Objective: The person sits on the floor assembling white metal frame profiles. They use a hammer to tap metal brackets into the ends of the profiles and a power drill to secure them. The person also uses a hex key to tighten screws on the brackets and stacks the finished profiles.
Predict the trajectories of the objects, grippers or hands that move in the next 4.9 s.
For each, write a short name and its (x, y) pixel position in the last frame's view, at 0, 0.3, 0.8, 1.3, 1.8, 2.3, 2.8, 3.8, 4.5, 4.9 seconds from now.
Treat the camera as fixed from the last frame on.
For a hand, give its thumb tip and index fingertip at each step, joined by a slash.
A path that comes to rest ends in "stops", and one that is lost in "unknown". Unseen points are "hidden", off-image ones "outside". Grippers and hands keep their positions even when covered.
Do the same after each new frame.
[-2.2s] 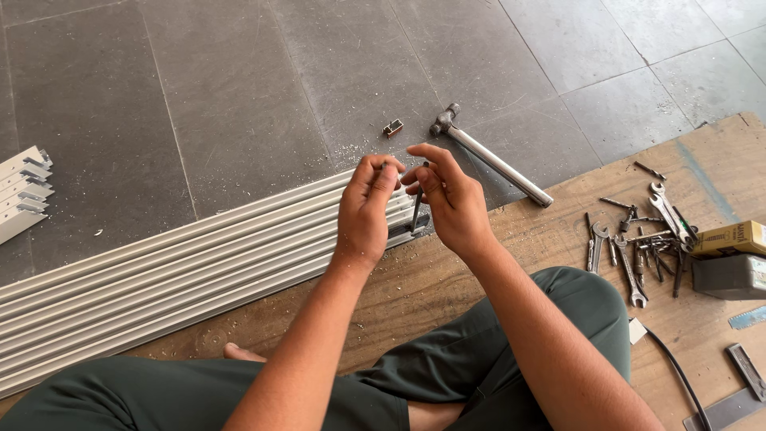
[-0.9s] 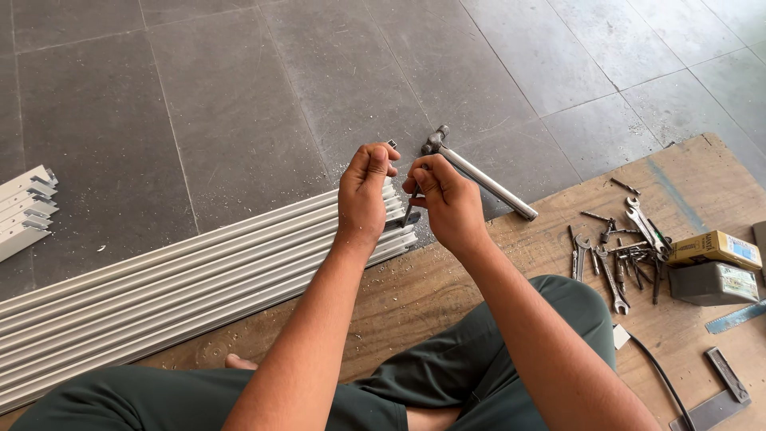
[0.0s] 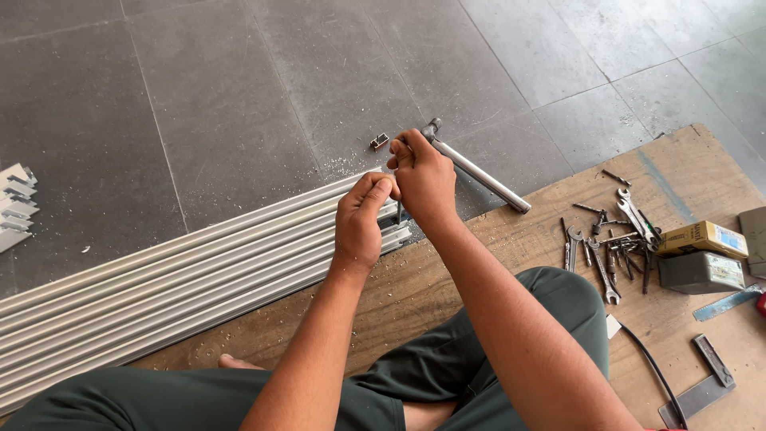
metal guide jig with two rods: (393, 221) (396, 225) (389, 220) (383, 207) (382, 213) (383, 203) (378, 190) (378, 166) (369, 164) (368, 166)
left hand: (383, 180)/(397, 193) (382, 159)/(396, 168) (374, 145)/(389, 152) (364, 150)/(378, 164) (369, 157)/(384, 164) (368, 128)/(382, 134) (360, 132)/(377, 140) (363, 105)/(377, 112) (353, 121)/(370, 127) (355, 118)/(372, 124)
right hand: (396, 141)/(397, 148) (413, 165)/(409, 169) (408, 162)/(402, 166) (386, 134)/(387, 137) (393, 153)/(392, 157) (399, 146)/(396, 147) (384, 123)/(384, 127) (390, 121)/(392, 123) (367, 92)/(373, 101) (377, 119)/(382, 123)

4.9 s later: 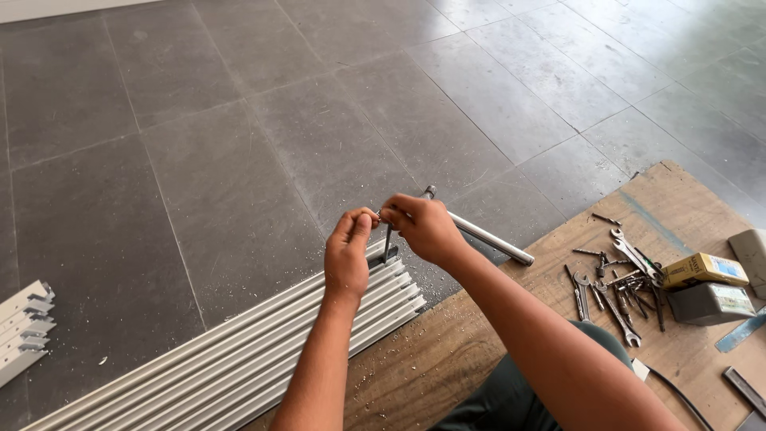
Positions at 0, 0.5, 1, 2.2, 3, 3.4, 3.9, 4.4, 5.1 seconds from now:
metal guide jig with two rods: (379, 255) (379, 239) (374, 237) (415, 292) (416, 314) (418, 320) (414, 303) (413, 298) (408, 298)
left hand: (364, 214)/(380, 216) (360, 182)/(375, 181) (352, 185)/(368, 187) (409, 253)/(426, 252) (410, 293)/(422, 299) (412, 289)/(421, 291) (403, 256)/(415, 257) (411, 277)/(421, 283) (402, 254)/(412, 252)
right hand: (384, 209)/(388, 211) (387, 193)/(390, 198) (371, 178)/(375, 183) (435, 251)/(437, 247) (414, 253)/(420, 259) (430, 284)/(434, 279) (427, 264)/(430, 261) (412, 237)/(415, 239) (429, 260)/(432, 257)

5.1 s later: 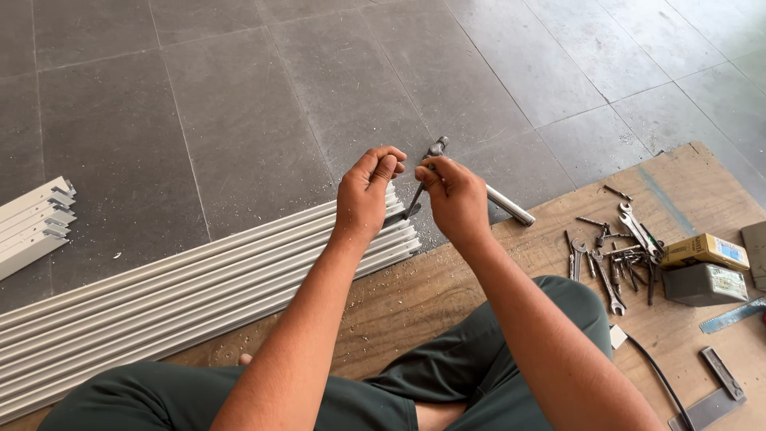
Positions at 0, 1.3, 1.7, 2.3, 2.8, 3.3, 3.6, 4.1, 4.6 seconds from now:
metal guide jig with two rods: (400, 215) (395, 198) (396, 209) (517, 233) (519, 244) stops
left hand: (394, 157)/(405, 159) (382, 146)/(394, 149) (386, 153)/(395, 149) (286, 227)/(258, 208) (285, 222)/(259, 217) (285, 215)/(264, 215) (285, 214)/(264, 214) (284, 221)/(260, 206) (300, 299)/(288, 262)
right hand: (419, 168)/(423, 168) (405, 152)/(410, 154) (419, 162)/(420, 161) (584, 165)/(573, 178) (491, 191)/(499, 183) (419, 182)/(415, 184) (417, 182)/(413, 185) (418, 193)/(419, 190) (404, 257)/(397, 220)

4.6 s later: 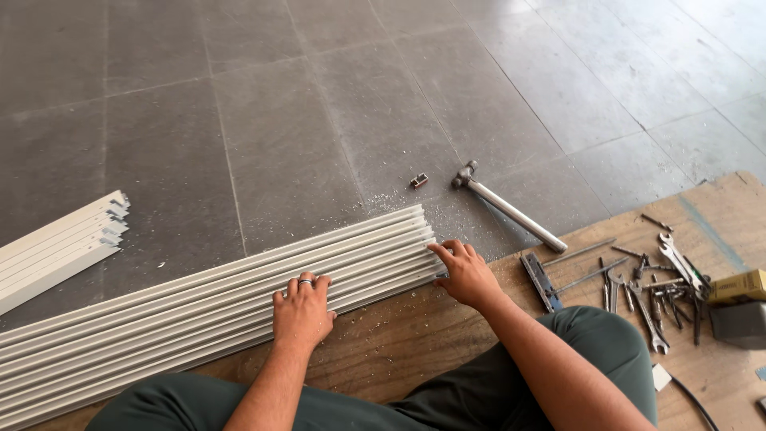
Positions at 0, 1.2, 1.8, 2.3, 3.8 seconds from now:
bundle of white metal profiles: (227, 339) (233, 337) (213, 331) (37, 182) (218, 322)
left hand: (333, 317)/(324, 280) (319, 323)/(309, 290) (262, 331)/(259, 286) (70, 139)/outside (190, 323)/(114, 349)
right hand: (434, 284)/(429, 247) (447, 271)/(445, 260) (471, 230)/(463, 223) (439, 253)/(440, 239) (445, 278)/(421, 246)

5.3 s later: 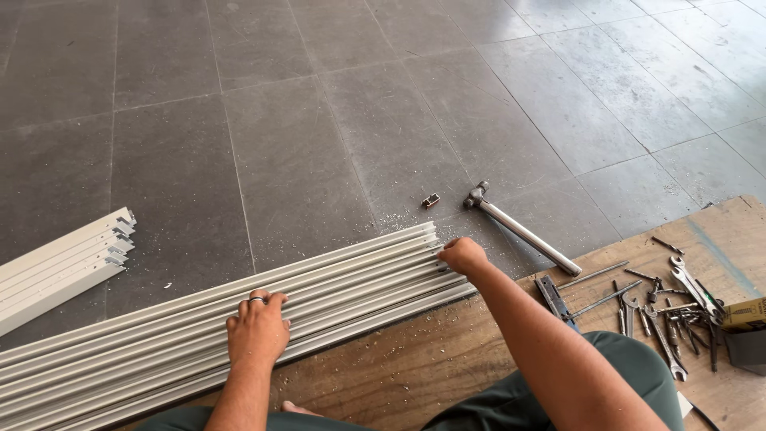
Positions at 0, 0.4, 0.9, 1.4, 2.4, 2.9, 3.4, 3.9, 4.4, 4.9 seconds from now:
bundle of white metal profiles: (237, 335) (225, 326) (178, 297) outside (230, 328) (227, 335) (244, 333) stops
bundle of white metal profiles: (223, 298) (223, 298) (223, 298) (223, 298) (223, 298) (223, 298) (227, 290) (221, 279) (11, 25) (174, 291)
left hand: (288, 324)/(282, 298) (273, 329)/(268, 286) (204, 321)/(186, 282) outside (261, 308)/(241, 296) (291, 316)/(279, 294) (273, 286)/(266, 261) (260, 285)/(249, 261) outside (154, 272)/(176, 292)
right hand: (438, 255)/(446, 251) (441, 247)/(446, 244) (470, 205)/(465, 200) (370, 290)/(378, 229) (435, 273)/(403, 247) (438, 271)/(404, 251) (431, 249)/(420, 229) (433, 230)/(434, 203) (366, 246)/(375, 201) (434, 236)/(417, 197)

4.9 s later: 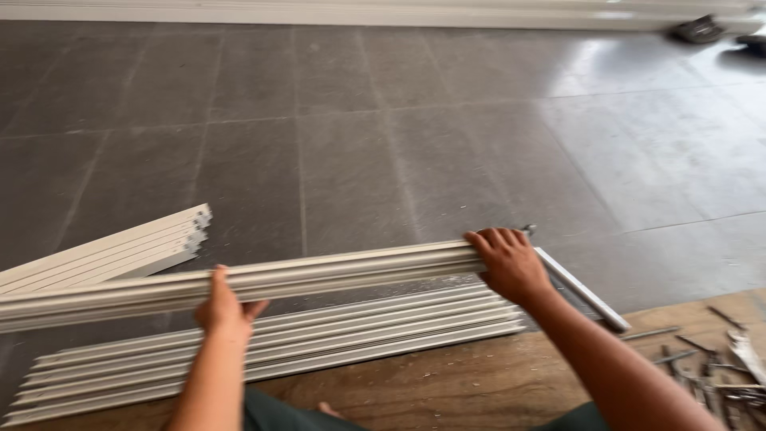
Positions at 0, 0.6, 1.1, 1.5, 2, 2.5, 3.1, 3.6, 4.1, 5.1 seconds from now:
metal guide jig with two rods: (652, 351) (652, 351) (652, 351) (652, 351) (652, 351) (652, 351) (652, 351) (652, 351) (615, 351) (541, 308)
bundle of white metal profiles: (233, 285) (250, 304) (277, 294) (293, 296) stops
left hand: (222, 266)/(234, 287) (238, 289)/(177, 334) (322, 284)/(308, 278) (328, 284)/(315, 277) (333, 287)/(303, 285) (341, 286)/(317, 270) (376, 294)/(360, 269) (382, 310)/(368, 283) (388, 315)/(376, 285) (550, 307)/(537, 277)
right hand: (480, 270)/(469, 230) (472, 284)/(449, 253) (477, 277)/(446, 252) (532, 274)/(524, 259) (508, 285)/(500, 268) (520, 268)/(517, 237) outside/(494, 380) (576, 429)/(549, 378) (644, 319)/(700, 358) (521, 309)/(558, 269)

